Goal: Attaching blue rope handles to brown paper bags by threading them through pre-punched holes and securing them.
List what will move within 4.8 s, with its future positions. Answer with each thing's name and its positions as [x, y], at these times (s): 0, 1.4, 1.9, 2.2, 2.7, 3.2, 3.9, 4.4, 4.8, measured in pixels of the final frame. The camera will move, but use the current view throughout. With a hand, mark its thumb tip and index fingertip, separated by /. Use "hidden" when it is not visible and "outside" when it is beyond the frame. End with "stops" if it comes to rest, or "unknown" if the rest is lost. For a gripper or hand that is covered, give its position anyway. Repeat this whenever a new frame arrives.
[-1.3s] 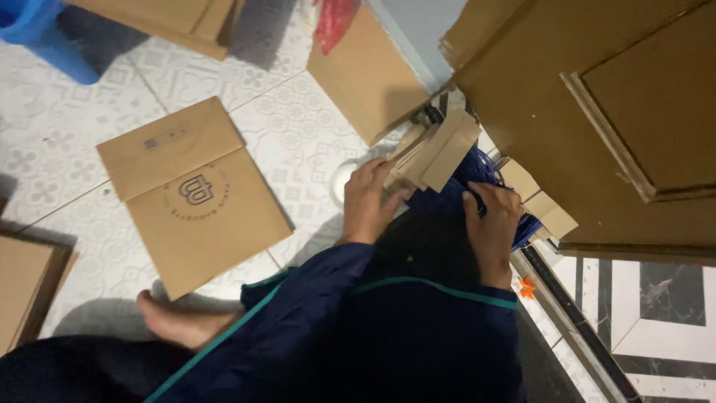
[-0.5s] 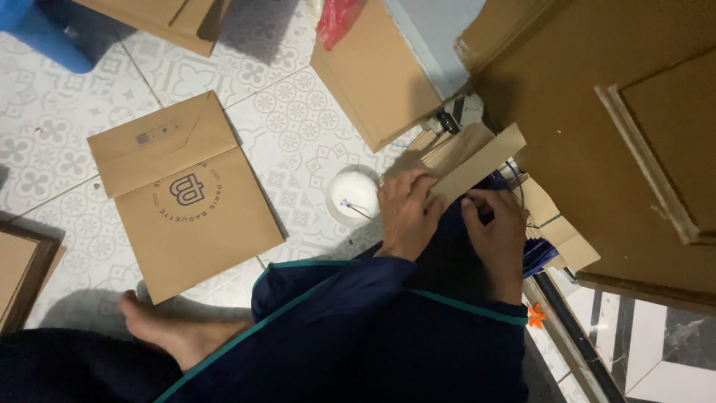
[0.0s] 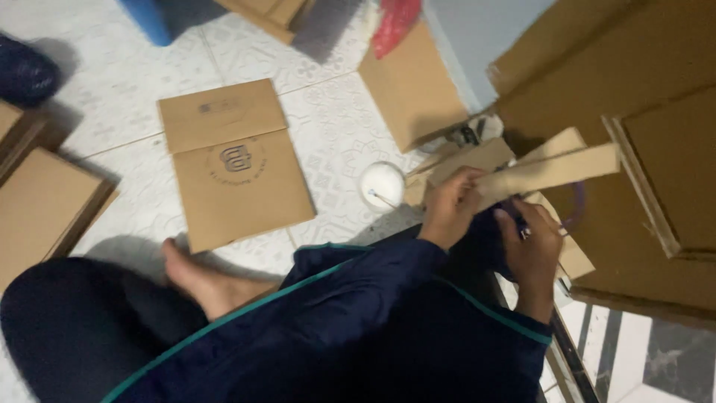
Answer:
blue rope handle with cardboard strip: [546, 176] [246, 240] [227, 243] [217, 251] [229, 245] [225, 250] [235, 246] [228, 251] [228, 248]
blue rope handle with cardboard strip: [546, 152] [254, 215] hidden hidden hidden [237, 222] [243, 215] [237, 218] hidden
thin glue brush: [383, 199] [381, 200] [389, 194] [340, 215] [238, 251] [255, 239] [234, 251] [253, 240] [246, 250]
left hand: [483, 189]/[487, 172] [234, 247]/[247, 241] [226, 253]/[252, 239] [226, 257]/[236, 256] [249, 267]/[273, 239] [259, 271]/[262, 236] [267, 269]/[258, 254] [264, 274]/[257, 250] [261, 275]/[255, 249]
right hand: [497, 211]/[511, 202] [397, 195]/[401, 201] [397, 192]/[401, 190] [360, 216]/[354, 216] [266, 251]/[267, 244] [283, 238]/[282, 234] [261, 252]/[257, 245] [281, 241]/[281, 234] [274, 250]/[271, 247]

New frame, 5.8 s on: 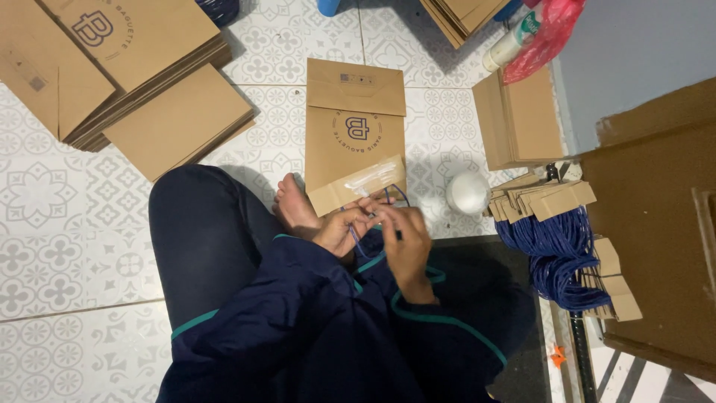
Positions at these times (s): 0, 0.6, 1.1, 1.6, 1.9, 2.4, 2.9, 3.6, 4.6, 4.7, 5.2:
thin glue brush: [367, 198] [392, 196] [399, 193] [364, 202] [349, 208] [344, 206] [346, 204] [336, 201] [342, 211] [352, 207] [361, 207]
left hand: [370, 219]/[371, 202] [369, 223]/[382, 193] [370, 225]/[386, 191] [375, 226]/[371, 219] [378, 219]/[377, 212] [374, 217]/[377, 214] [370, 226]/[372, 222] [370, 220]/[372, 221] [377, 216]/[378, 217] stops
right hand: [382, 213]/[381, 205] [403, 208]/[402, 206] [404, 205]/[406, 204] [378, 211]/[375, 205] [367, 216]/[361, 210] [367, 214]/[358, 208] [371, 212]/[362, 205] [361, 208]/[350, 202] [366, 212]/[357, 212] [372, 210]/[365, 207] [386, 209]/[373, 208]

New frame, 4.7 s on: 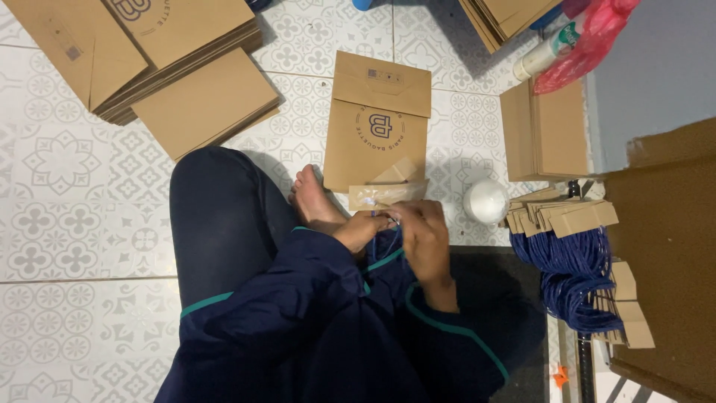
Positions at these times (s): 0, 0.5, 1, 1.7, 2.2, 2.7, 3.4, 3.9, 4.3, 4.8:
blue rope handle with cardboard strip: [388, 197] [387, 196] [388, 195] [387, 193] [382, 188] [376, 185] [504, 173] [490, 170] [406, 203] [410, 189]
blue rope handle with cardboard strip: [394, 174] [393, 173] [394, 172] [394, 172] [422, 206] [425, 206] [399, 166] [383, 134] stops
thin glue brush: [381, 206] [392, 207] [393, 203] [378, 197] [504, 199] [499, 208] stops
brown paper bag with logo: [379, 124] [379, 124] [379, 124] [379, 124] [379, 124] [379, 124] [379, 124] [379, 124] [392, 114] [393, 114]
left hand: [400, 217]/[403, 218] [395, 220]/[398, 218] [395, 226]/[403, 208] [389, 225]/[396, 212] [393, 217]/[407, 191] [399, 198]/[396, 202] [379, 183]/[383, 166] [339, 155]/[341, 133] [378, 157]/[381, 151] [383, 152]/[385, 146]
right hand: [396, 211]/[389, 207] [412, 211]/[399, 209] [409, 208]/[401, 203] [392, 206]/[391, 199] [514, 207]/[514, 205] [358, 234]/[370, 216] [509, 210]/[513, 203] [496, 207]/[497, 198] [437, 220]/[441, 214] [433, 208]/[437, 205]

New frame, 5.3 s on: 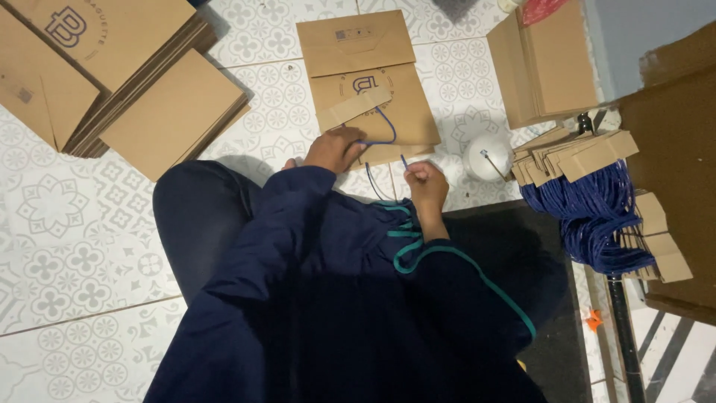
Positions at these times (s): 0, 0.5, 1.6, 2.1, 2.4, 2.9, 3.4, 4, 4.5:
left hand: [365, 144]/[365, 137] [361, 151]/[365, 140] [359, 160]/[362, 138] [359, 160]/[362, 140] [361, 161]/[362, 139] [361, 162]/[363, 139] [362, 162]/[366, 142] [360, 163]/[366, 141] [364, 168]/[375, 143]

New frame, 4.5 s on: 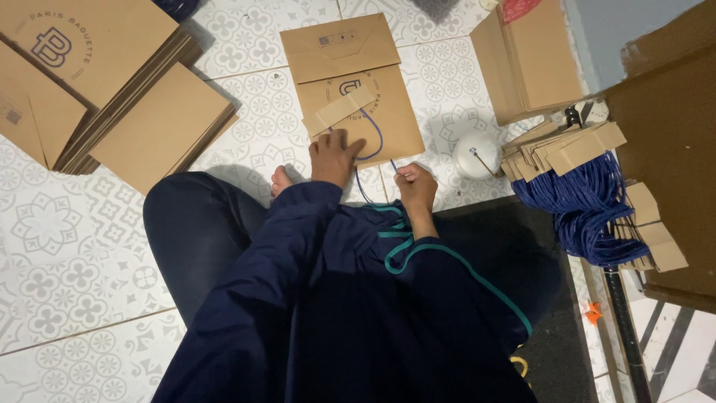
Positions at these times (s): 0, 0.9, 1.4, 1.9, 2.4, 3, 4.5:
blue rope handle with cardboard strip: [377, 168] [364, 191] [364, 191] hidden hidden hidden hidden
blue rope handle with cardboard strip: [346, 110] [346, 110] [350, 121] [374, 155] [367, 152] [372, 151] [365, 157]
thin glue brush: [483, 162] [483, 162] [483, 162] [483, 162] [474, 157] [444, 163] [382, 164]
left hand: [353, 169]/[362, 144] [363, 174]/[362, 145] [359, 163]/[365, 149] [379, 176]/[389, 163] [361, 174]/[379, 159] [373, 177]/[387, 167] [377, 190]/[392, 158]
right hand: [398, 175]/[398, 169] [364, 173]/[385, 148] [382, 141]/[384, 137] [400, 186]/[401, 177] [491, 158]/[490, 163] [445, 166]/[446, 158] [388, 177]/[388, 172]

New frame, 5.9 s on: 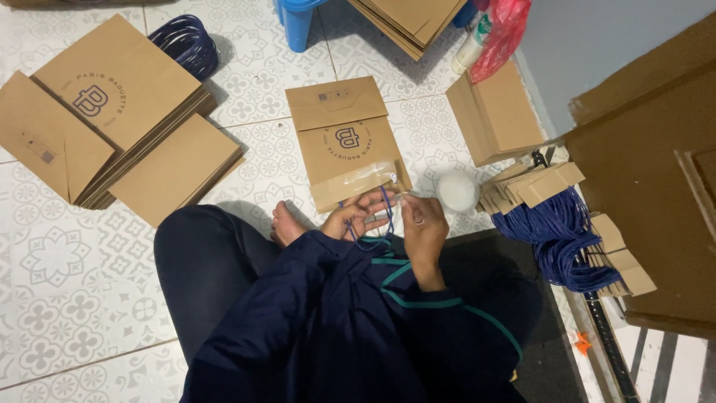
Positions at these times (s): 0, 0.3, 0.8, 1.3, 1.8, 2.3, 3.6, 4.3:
thin glue brush: [397, 193] [366, 199] [385, 191] [383, 190] [381, 194] [365, 194] [371, 199] [350, 201]
left hand: [365, 216]/[383, 188] [365, 216]/[373, 192] [364, 218]/[378, 192] [365, 220]/[380, 193] [366, 223]/[382, 192] [369, 222]/[378, 198] [371, 218]/[382, 201] [375, 213]/[384, 203]
right hand: [405, 203]/[406, 199] [378, 212]/[374, 206] [391, 204]/[390, 196] [388, 202]/[387, 198] [386, 204]/[382, 199] [378, 208]/[373, 202] [386, 205]/[382, 199] [368, 211]/[361, 204]

